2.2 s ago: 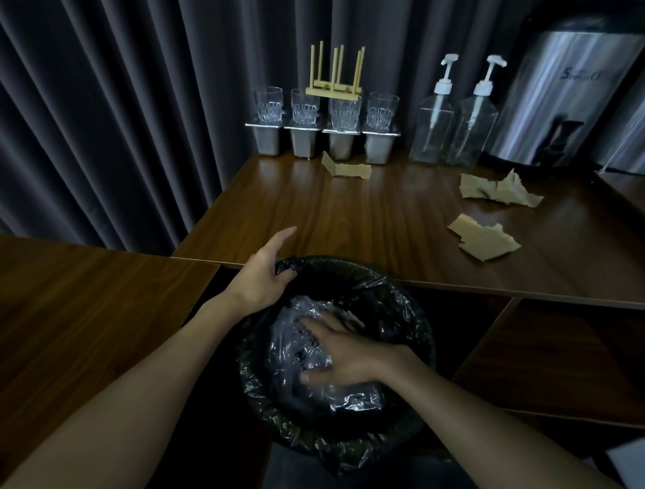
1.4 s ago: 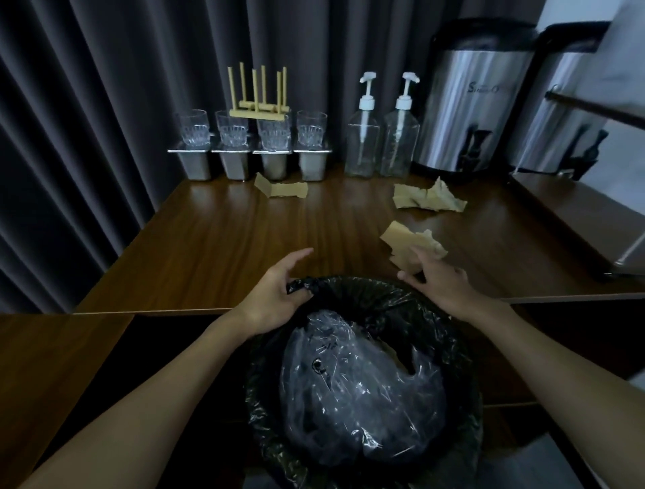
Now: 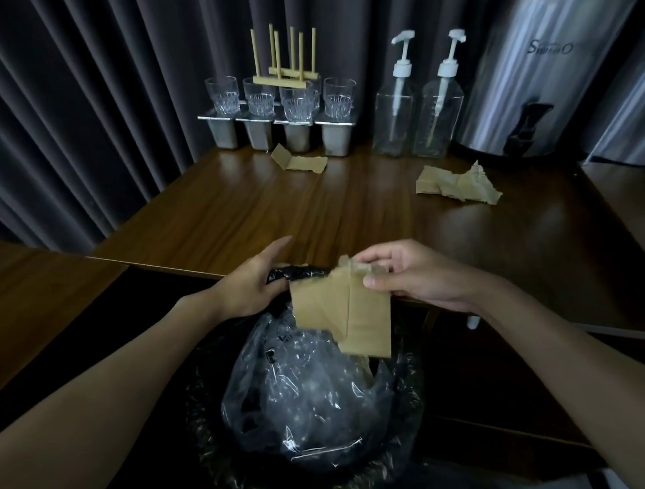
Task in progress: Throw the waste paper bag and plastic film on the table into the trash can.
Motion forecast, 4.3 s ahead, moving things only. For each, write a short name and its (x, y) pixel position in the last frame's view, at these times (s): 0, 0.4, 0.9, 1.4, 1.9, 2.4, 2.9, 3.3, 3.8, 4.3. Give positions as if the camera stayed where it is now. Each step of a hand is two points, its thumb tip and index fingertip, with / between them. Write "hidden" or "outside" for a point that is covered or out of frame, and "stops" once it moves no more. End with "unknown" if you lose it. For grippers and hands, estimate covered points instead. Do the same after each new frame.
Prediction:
trash can with black liner: (305, 388) (304, 383) (293, 371) (293, 374) (269, 374) (229, 374) (237, 375) (239, 376) (236, 377) (206, 371)
large brown paper piece: (343, 309) (213, 359) stops
ragged brown paper scrap: (477, 184) (477, 184) (477, 184) (446, 191) (410, 206) (339, 228) (235, 303) (238, 315) (224, 325) (224, 325)
creased brown paper piece: (435, 181) (435, 181) (435, 181) (406, 195) (372, 217) (315, 232) (307, 234) (307, 234) (306, 238) (290, 232)
left hand: (290, 283)/(292, 234) (287, 282)/(291, 235) (289, 281)/(295, 234) (287, 281)/(297, 236) (255, 280)/(267, 242) (199, 281)/(208, 248) (201, 280)/(207, 252) (200, 282)/(205, 253) (201, 281)/(206, 251) (167, 281)/(173, 253)
right hand: (365, 283)/(349, 266) (400, 236)/(397, 220) (430, 211)/(439, 189) (413, 213)/(418, 204) (385, 235)/(385, 222) (330, 231)/(327, 224) (232, 327)/(232, 297) (234, 349)/(233, 317) (296, 265)/(306, 232) (305, 241)/(309, 243)

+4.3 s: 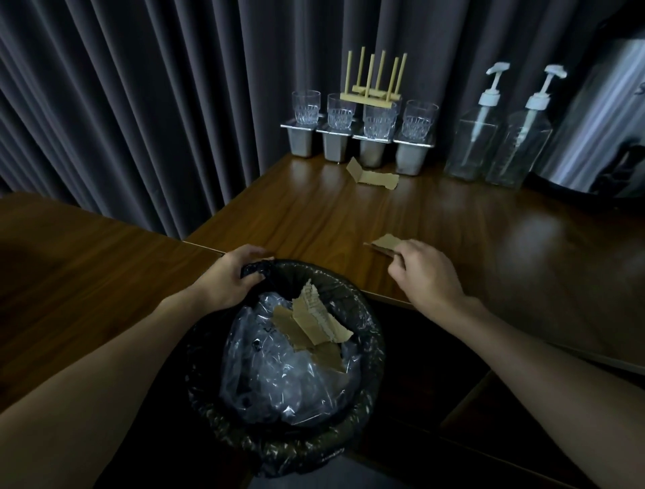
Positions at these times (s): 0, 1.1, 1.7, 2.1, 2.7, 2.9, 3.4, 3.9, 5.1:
trash can with black liner: (286, 365) (268, 349) (253, 306) (257, 308) (262, 313) (264, 317) (271, 341) (266, 361) (270, 364)
creased brown paper piece: (385, 244) (291, 302) stops
bent brown paper strip: (372, 176) (372, 176) (372, 176) (373, 177) (352, 201) (352, 207) (341, 239) outside outside
left hand: (261, 274)/(266, 249) (259, 267)/(266, 240) (257, 265)/(266, 234) (257, 267)/(267, 234) (257, 268)/(265, 236) (257, 269)/(264, 237) (258, 271)/(263, 244) (258, 269)/(262, 248) (260, 272)/(264, 251)
right hand: (397, 255)/(398, 256) (336, 227)/(336, 213) (360, 194)/(369, 182) (366, 192)/(373, 180) (355, 203)/(363, 199) (351, 215)/(367, 204) (350, 229)/(348, 223) (331, 279)/(326, 268) (343, 292)/(340, 274)

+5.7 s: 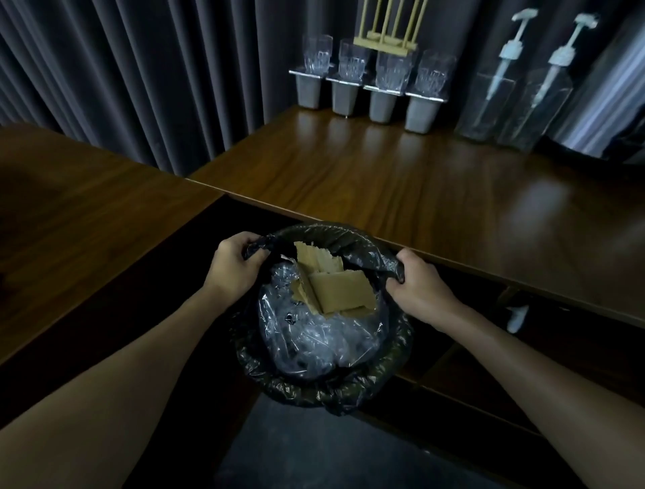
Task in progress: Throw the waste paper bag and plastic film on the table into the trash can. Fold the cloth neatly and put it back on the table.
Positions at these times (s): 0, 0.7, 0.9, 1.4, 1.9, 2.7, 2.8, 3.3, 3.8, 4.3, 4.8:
trash can with black liner: (321, 317) (373, 447) (359, 457) (352, 446) (354, 445) outside outside hidden hidden hidden hidden
left hand: (265, 249)/(268, 246) (316, 412)/(319, 398) (314, 430)/(313, 419) (329, 432)/(326, 413) (336, 434)/(331, 411) (285, 285)/(289, 294) (250, 234)/(255, 250) (42, 143)/(54, 147) outside outside outside
right hand: (387, 275)/(390, 258) (422, 424)/(427, 404) (392, 447)/(401, 429) (373, 448)/(386, 427) (373, 445)/(384, 422) (329, 303)/(328, 310) (310, 262)/(308, 272) (207, 152)/(213, 167) outside outside (17, 131)/(16, 137)

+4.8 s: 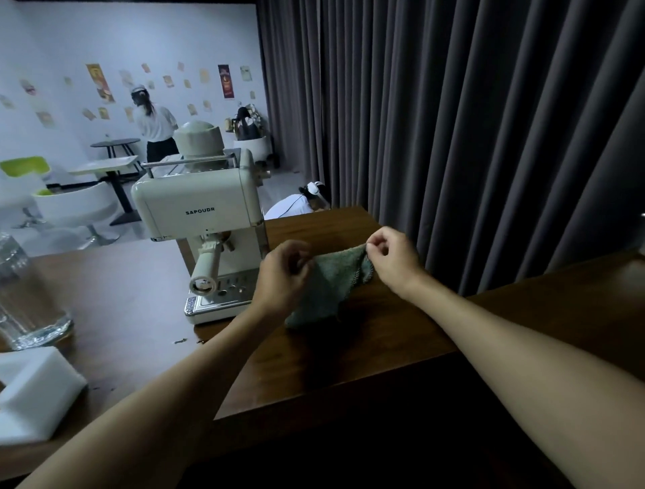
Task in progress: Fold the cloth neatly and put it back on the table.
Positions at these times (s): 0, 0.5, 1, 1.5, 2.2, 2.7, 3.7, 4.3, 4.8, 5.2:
green cloth: (328, 284) (349, 307) (351, 279) (375, 301) (376, 282) (369, 301) (389, 287) (380, 288) (382, 265) (371, 288)
left hand: (309, 263)/(311, 249) (326, 307)/(322, 309) (325, 263)/(324, 255) (335, 289)/(326, 303) (332, 260)/(340, 255) (327, 287)/(320, 288) (338, 260)/(335, 259) (328, 278)/(333, 277) (331, 237)/(329, 230) (362, 250)/(360, 250)
right hand: (369, 243)/(367, 247) (367, 302)/(386, 311) (375, 259)/(379, 265) (404, 282)/(413, 282) (415, 270)/(413, 259) (401, 291)/(404, 293) (438, 269)/(433, 260) (422, 284)/(421, 286) (435, 238)/(435, 240) (378, 260)/(366, 250)

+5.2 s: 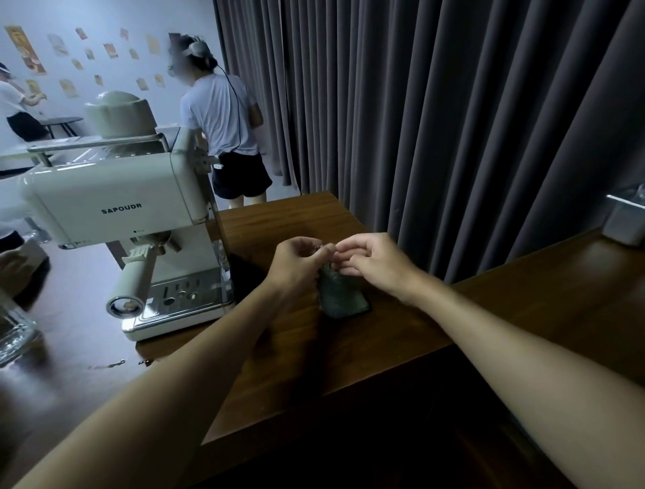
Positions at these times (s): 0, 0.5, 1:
green cloth: (341, 290) (341, 287) (355, 330)
left hand: (330, 246)/(328, 246) (316, 253)/(319, 235) (342, 332)/(335, 312)
right hand: (348, 256)/(335, 246) (352, 264)/(359, 245) (359, 330)/(354, 312)

